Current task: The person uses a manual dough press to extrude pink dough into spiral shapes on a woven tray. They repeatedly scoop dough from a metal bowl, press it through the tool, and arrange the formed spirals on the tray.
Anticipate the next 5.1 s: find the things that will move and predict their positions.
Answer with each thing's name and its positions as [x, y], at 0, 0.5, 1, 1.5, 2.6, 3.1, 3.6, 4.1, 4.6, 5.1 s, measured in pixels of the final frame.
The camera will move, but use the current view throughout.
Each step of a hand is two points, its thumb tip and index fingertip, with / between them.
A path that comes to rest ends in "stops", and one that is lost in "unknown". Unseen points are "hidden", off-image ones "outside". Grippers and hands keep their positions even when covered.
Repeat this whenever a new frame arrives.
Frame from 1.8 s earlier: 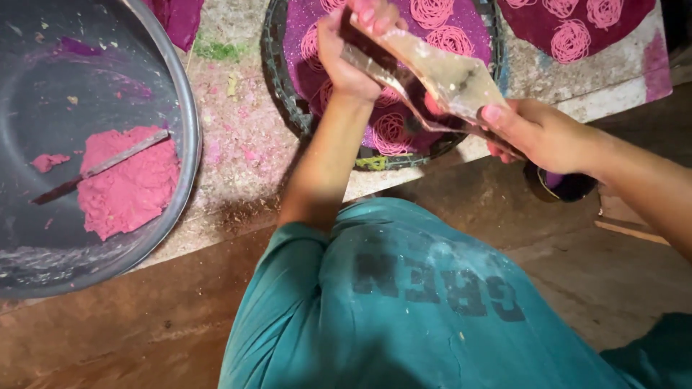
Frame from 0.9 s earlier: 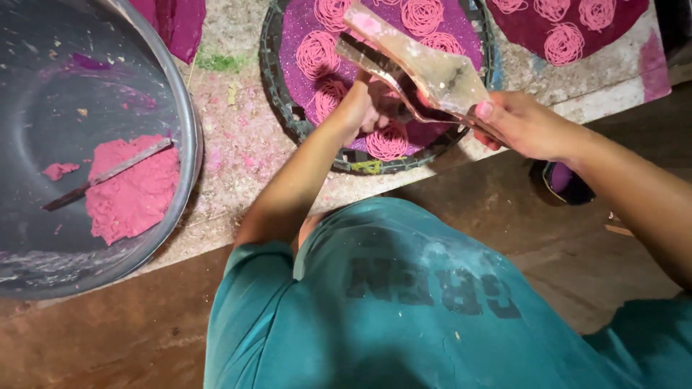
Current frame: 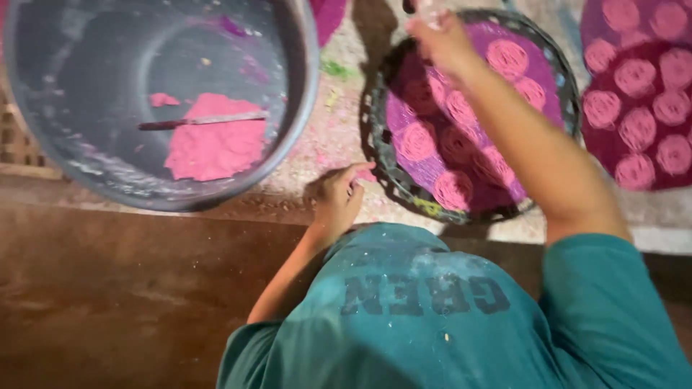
wooden dough press: [424, 9] outside outside outside outside outside outside outside outside [182, 88]
purple mat with pink dough spirals: [465, 121] [465, 121] [465, 121] [468, 116] [523, 113] [663, 201] [675, 183] [626, 176] stops
left hand: [356, 183]/[369, 164] [356, 168]/[369, 150] [383, 112]/[387, 93] [379, 98]/[373, 85] [465, 35]/[459, 25] [630, 104]/[631, 90] [553, 88]/[558, 65] [337, 174]/[331, 163] [186, 176]/[188, 153] [217, 113]/[185, 60]
right hand: [411, 26]/[421, 22] [351, 45]/[375, 17] [592, 133]/[609, 120] [546, 137]/[556, 131] [623, 139]/[619, 139] outside outside [379, 61]/[389, 28] [342, 11]/outside [274, 111]/[254, 86]

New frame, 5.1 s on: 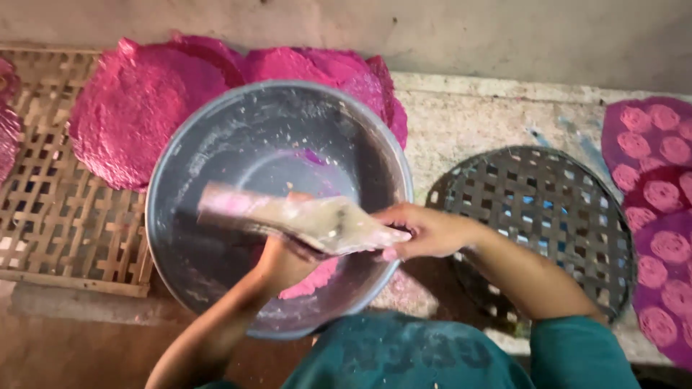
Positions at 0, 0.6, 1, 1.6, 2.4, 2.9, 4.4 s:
wooden dough press: [319, 225] [210, 232] [222, 223] [225, 191] [304, 199] [486, 257] [544, 231]
stack of magenta mesh mats: [319, 69] [294, 91] [310, 67] [437, 54] [522, 231] [549, 237] [549, 237]
left hand: [329, 240]/[313, 201] [251, 220]/[225, 208] [253, 216]/[236, 200] [267, 191]/[253, 179] [341, 221]/[329, 198] [481, 275]/[487, 251] [469, 178]/[486, 191]
right hand: [391, 240]/[367, 219] [342, 107]/[361, 90] [355, 66]/[362, 57] [565, 12]/outside [601, 259]/[609, 256] [618, 276]/[618, 255] [579, 244]/[586, 278]

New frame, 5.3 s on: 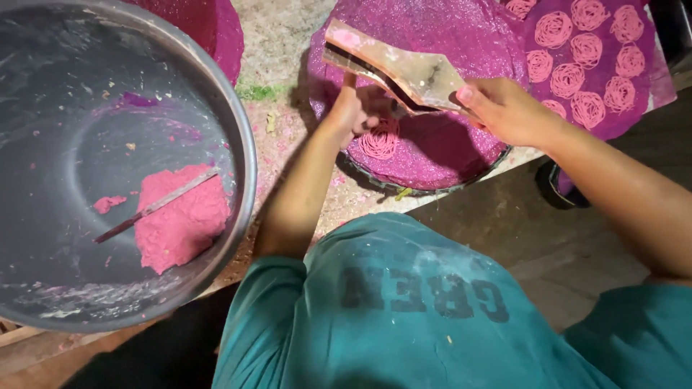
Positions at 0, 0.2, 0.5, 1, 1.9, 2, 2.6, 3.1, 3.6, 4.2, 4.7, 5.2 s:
wooden dough press: [413, 78] [416, 69] [476, 52] [545, 71] [578, 68] [581, 64] [557, 85] [555, 81] [552, 87] [436, 142] [428, 211] [404, 118]
left hand: [344, 60]/[386, 85] [364, 97]/[369, 88] [370, 119]/[374, 107] [392, 106]/[389, 103] [383, 102]/[378, 100] [377, 103]/[373, 103] [375, 115]/[393, 107] [377, 112]/[383, 109] [378, 120]/[392, 114] [420, 152]/[433, 105] [398, 139]/[409, 110] [339, 143]/[357, 146]
right hand: [461, 90]/[466, 114] [459, 87]/[459, 108] [518, 94]/[481, 111] [576, 119]/[513, 121] [593, 126]/[528, 122] [594, 125]/[528, 121] [573, 130]/[517, 129] [567, 129]/[511, 130] [565, 135]/[506, 135] [471, 195]/[477, 160] [530, 247]/[496, 228] [567, 53]/[569, 45]

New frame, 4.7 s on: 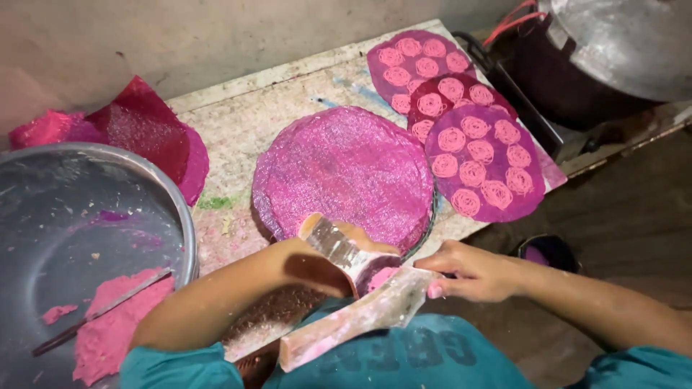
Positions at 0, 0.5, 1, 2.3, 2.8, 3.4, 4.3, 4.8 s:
wooden dough press: [368, 286] [349, 218] [287, 187] [267, 207] [194, 220] outside outside outside
small scrap of pink dough: hidden hidden hidden [281, 192] [318, 171] [298, 253] [140, 316] hidden
left hand: [341, 234]/[347, 212] [300, 245]/[316, 246] [282, 234]/[290, 226] [278, 253]/[257, 197] [208, 263]/[215, 251] [68, 347]/[62, 335] outside outside
right hand: [431, 294]/[418, 289] [418, 161]/[413, 157] [312, 165]/[312, 127] [300, 206]/[288, 186] [325, 206]/[318, 166] [315, 259]/[299, 248] [167, 327]/[151, 321] [108, 385]/[98, 369]

